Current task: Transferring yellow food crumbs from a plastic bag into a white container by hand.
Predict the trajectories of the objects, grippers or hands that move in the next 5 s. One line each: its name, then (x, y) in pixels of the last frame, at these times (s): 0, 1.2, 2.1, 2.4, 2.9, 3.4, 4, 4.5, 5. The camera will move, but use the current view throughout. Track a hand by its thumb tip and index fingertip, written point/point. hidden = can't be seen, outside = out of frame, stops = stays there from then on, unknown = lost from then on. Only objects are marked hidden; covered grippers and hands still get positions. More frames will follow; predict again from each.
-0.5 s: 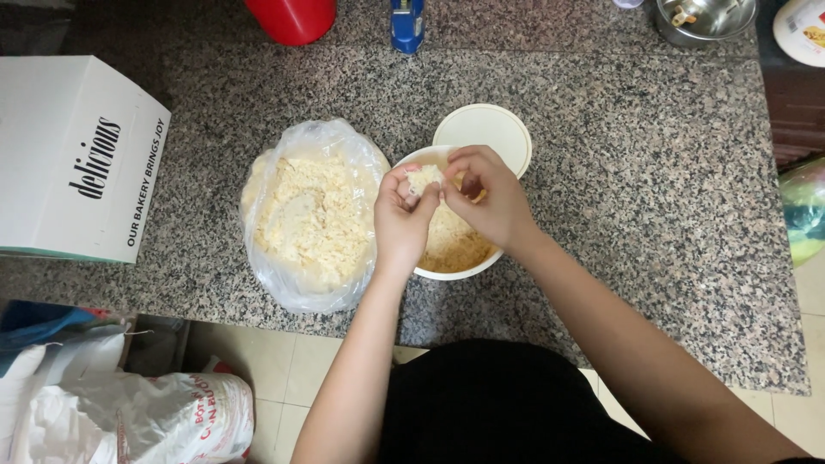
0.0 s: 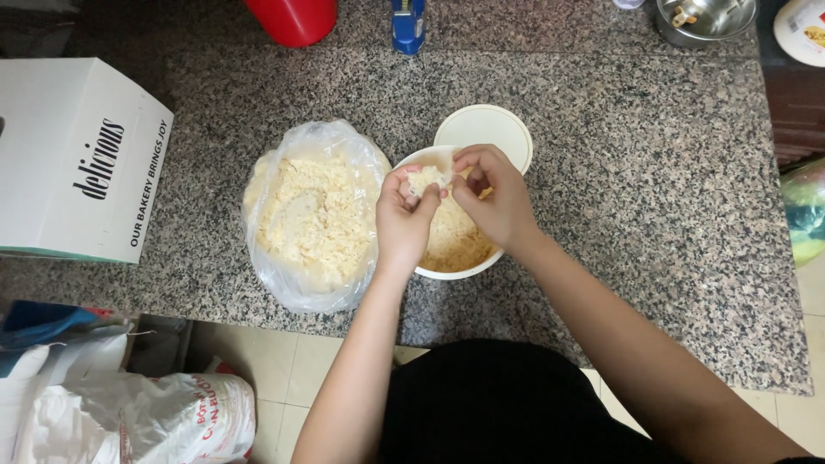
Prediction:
pale yellow food clump: (425, 179) (423, 180) (423, 182) (421, 182) (417, 184) (420, 193) (418, 197) (414, 197) (425, 190)
left hand: (435, 189)/(419, 168) (427, 186)/(422, 169) (428, 185)/(427, 171) (426, 182)/(424, 169) (424, 183)/(425, 161) (438, 185)/(438, 180) (438, 188)/(438, 184) (431, 186)/(431, 184) (407, 182)/(416, 164)

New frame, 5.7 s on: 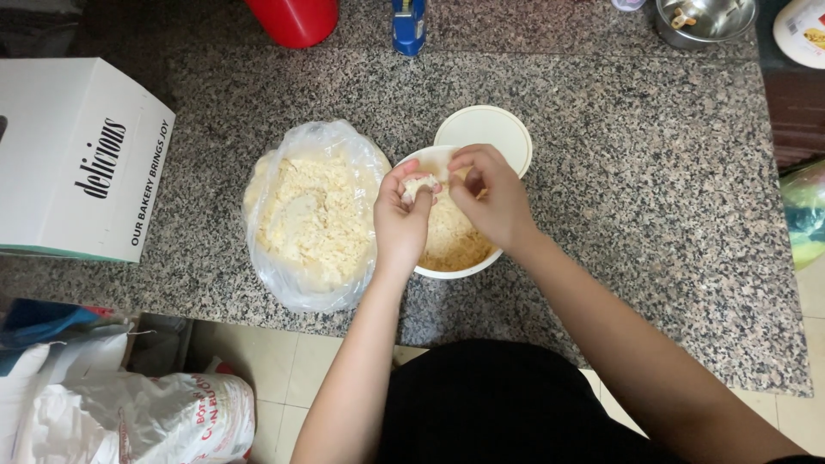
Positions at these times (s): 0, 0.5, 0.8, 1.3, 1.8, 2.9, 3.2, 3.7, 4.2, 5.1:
left hand: (425, 191)/(413, 163) (426, 190)/(414, 163) (419, 188)/(410, 165) (432, 191)/(420, 165) (423, 189)/(417, 168) (426, 192)/(419, 167) (423, 191)/(418, 168) (435, 188)/(435, 177) (432, 190)/(435, 186) (438, 193)/(437, 189)
right hand: (454, 182)/(453, 173) (453, 181)/(453, 178) (462, 170)/(459, 169) (444, 192)/(447, 186) (452, 193)/(452, 184) (441, 195)/(446, 188) (455, 185)/(455, 179) (451, 185)/(450, 180) (447, 185)/(447, 176) (444, 190)/(444, 187)

